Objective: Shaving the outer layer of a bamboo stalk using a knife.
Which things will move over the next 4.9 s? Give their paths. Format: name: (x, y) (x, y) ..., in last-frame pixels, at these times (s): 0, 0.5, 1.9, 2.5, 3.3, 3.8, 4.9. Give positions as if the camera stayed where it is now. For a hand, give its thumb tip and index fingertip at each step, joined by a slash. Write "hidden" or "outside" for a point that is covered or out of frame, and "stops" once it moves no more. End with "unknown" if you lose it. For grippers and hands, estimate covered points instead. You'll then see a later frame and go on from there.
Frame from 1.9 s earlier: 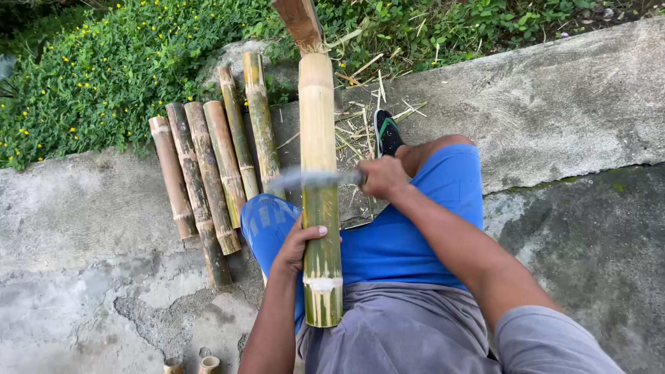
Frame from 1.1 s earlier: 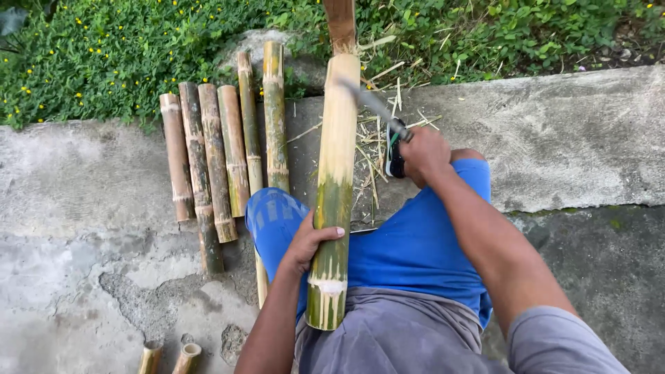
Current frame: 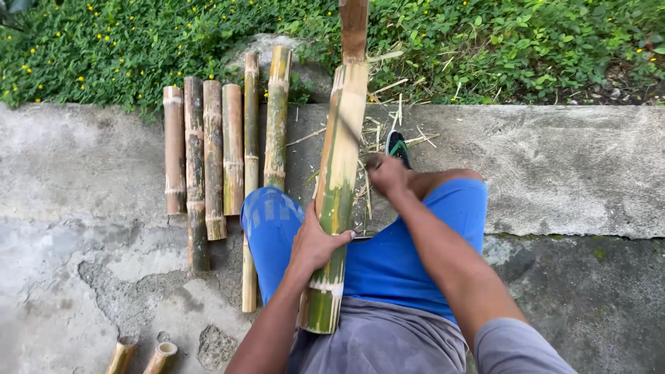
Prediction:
long steel knife: (356, 140) (374, 127) (366, 149) (341, 172) (371, 147) (372, 106) (389, 130)
left hand: (351, 234)/(311, 196) (350, 235)/(314, 196) (339, 235)/(322, 204) (337, 235)/(322, 207) (348, 230)/(310, 199) (336, 209)/(341, 204) (361, 214)/(327, 201)
right hand: (369, 162)/(373, 164) (374, 163)/(377, 166) (358, 183)/(358, 184) (353, 191)/(360, 193) (369, 178)/(376, 182) (393, 148)/(403, 151) (405, 174)/(416, 172)

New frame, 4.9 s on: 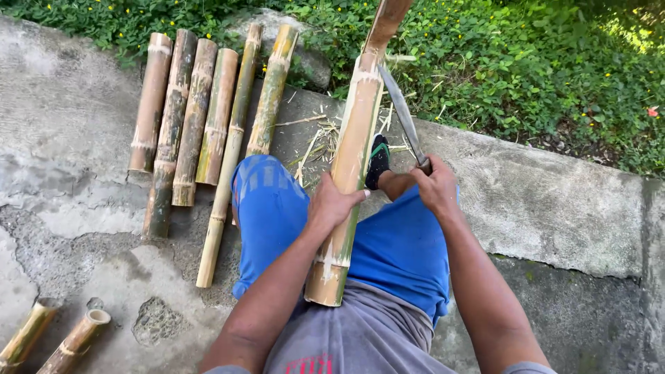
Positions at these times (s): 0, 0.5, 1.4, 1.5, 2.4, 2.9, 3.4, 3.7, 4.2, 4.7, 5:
thick green and tan bamboo stalk: (348, 179) (350, 177) (368, 146) stops
long steel knife: (405, 119) (385, 145) (363, 163) (366, 152) (364, 159) (364, 178) (367, 164) (365, 177) (364, 176) (376, 159) (374, 158)
left hand: (366, 193)/(330, 175) (367, 198)/(336, 173) (336, 138)/(340, 119) (342, 132)/(340, 114) (340, 150)/(331, 129) (339, 151)/(339, 125) (339, 141)/(343, 117) (338, 153)/(343, 126) (336, 154)/(340, 123) (350, 132)/(349, 111) (349, 133)/(350, 110)
right hand: (411, 164)/(420, 164) (402, 182)/(412, 181) (384, 176)/(394, 179) (388, 166)/(396, 168) (386, 187)/(390, 185) (384, 189)/(392, 188) (386, 178)/(394, 182) (386, 191)/(394, 192) (387, 186)/(394, 186) (392, 172)/(400, 175) (392, 170)/(399, 170)

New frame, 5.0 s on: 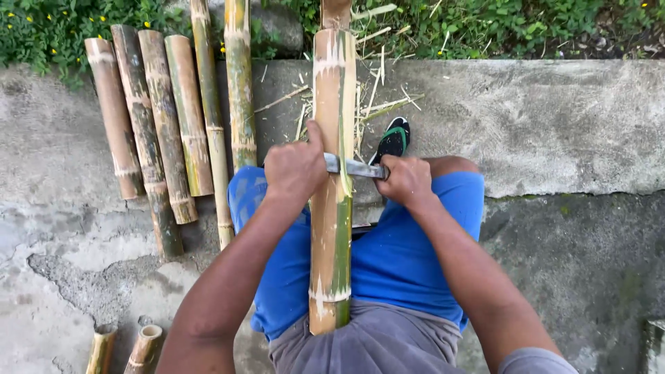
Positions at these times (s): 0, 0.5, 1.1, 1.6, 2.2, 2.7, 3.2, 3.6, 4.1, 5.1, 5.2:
long steel knife: (351, 167) (349, 100) (350, 89) (349, 86) (349, 72) (350, 56) (350, 186) (351, 190) (351, 174) (352, 171) (353, 184)
left hand: (314, 150)/(309, 120) (315, 78)/(305, 67) (309, 73)/(302, 78) (308, 68)/(303, 70) (306, 59)/(300, 64) (316, 33)/(302, 50) (310, 181)/(305, 168) (319, 179)/(305, 162) (316, 178)/(305, 160) (314, 165)/(306, 143) (316, 177)/(307, 150)
right hand: (375, 172)/(383, 169) (377, 117)/(384, 117) (377, 98)/(385, 103) (377, 104)/(383, 105) (375, 92)/(379, 91) (374, 72)/(380, 76) (381, 188)/(392, 189) (385, 193)/(391, 186) (384, 191)/(391, 186) (383, 179)/(390, 172) (385, 186)/(390, 181)

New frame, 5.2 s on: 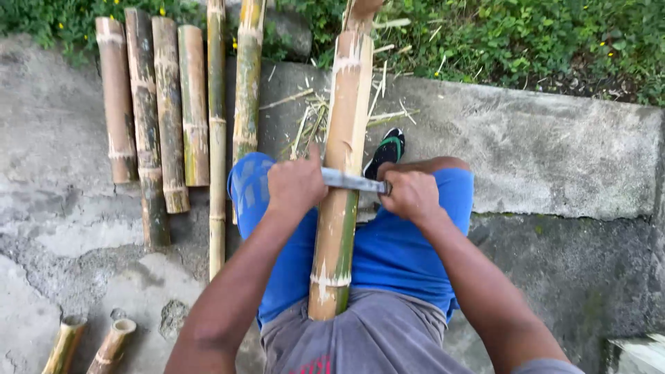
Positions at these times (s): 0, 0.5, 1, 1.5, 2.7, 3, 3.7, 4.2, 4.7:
long steel knife: (352, 182) (349, 169) (356, 119) (354, 126) (360, 100) (360, 91) (350, 170) (351, 173) (350, 195)
left hand: (317, 171)/(310, 143) (315, 162)/(308, 140) (318, 105)/(311, 99) (323, 119)/(311, 105) (325, 78)/(312, 72) (327, 79)/(313, 68) (309, 164)/(304, 150) (317, 161)/(307, 152) (312, 185)/(308, 161)
right hand: (381, 186)/(387, 182) (381, 176)/(386, 171) (389, 133)/(400, 134) (384, 142)/(392, 139) (395, 106)/(401, 114) (394, 98)/(400, 100) (381, 182)/(391, 173) (383, 186)/(390, 187) (382, 202)/(390, 199)

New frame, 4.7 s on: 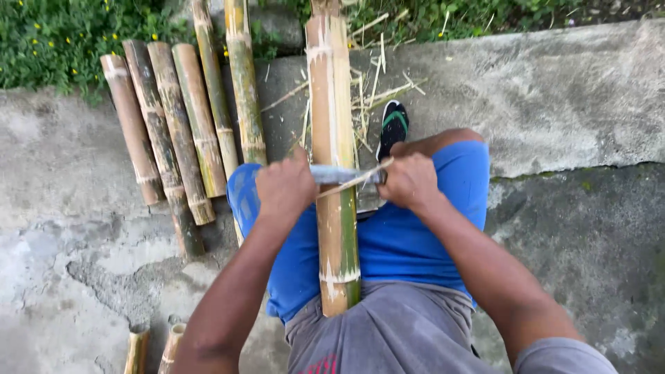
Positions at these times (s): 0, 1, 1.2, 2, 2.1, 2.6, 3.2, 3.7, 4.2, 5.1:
long steel knife: (345, 176) (340, 140) (344, 92) (341, 83) (342, 93) (342, 67) (338, 54) (336, 81) (336, 60) (341, 162)
left hand: (304, 172)/(296, 150) (304, 138)/(294, 132) (305, 85)/(294, 80) (306, 82)/(294, 77) (303, 84)/(293, 81) (295, 53)/(288, 54) (303, 39)/(284, 45) (301, 57)/(285, 77) (290, 46)/(283, 50) (306, 167)/(296, 159)
right hand: (380, 177)/(389, 172) (379, 143)/(387, 142) (379, 100)/(387, 100) (379, 95)/(385, 94) (377, 100)/(386, 99) (375, 73)/(382, 76) (372, 65)/(378, 69) (369, 90)/(375, 99) (372, 73)/(376, 72) (381, 169)/(390, 163)

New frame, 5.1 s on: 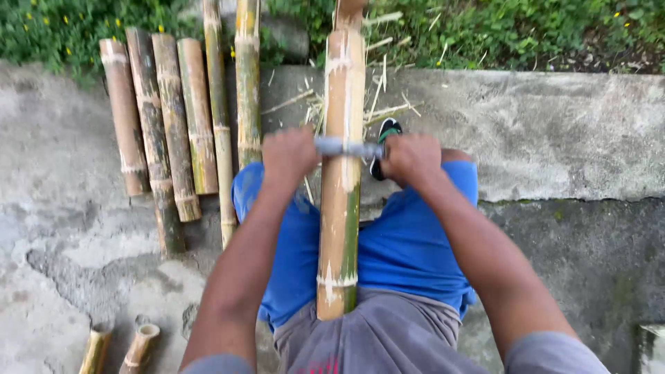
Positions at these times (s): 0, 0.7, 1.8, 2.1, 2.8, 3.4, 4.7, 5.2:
long steel knife: (348, 149) (350, 156) (350, 89) (350, 72) (349, 55) (345, 191) (353, 123) (351, 167)
left hand: (314, 149)/(305, 141) (319, 157)/(306, 146) (332, 87)/(303, 83) (332, 70)/(301, 70) (307, 48)/(301, 50) (310, 183)/(301, 175) (322, 113)/(310, 110) (312, 155)/(308, 153)
right hand: (385, 160)/(394, 155) (387, 164)/(394, 157) (391, 105)/(396, 103) (392, 91)/(396, 87) (390, 61)/(399, 68) (378, 195)/(385, 195) (385, 133)/(390, 137) (380, 172)/(385, 176)

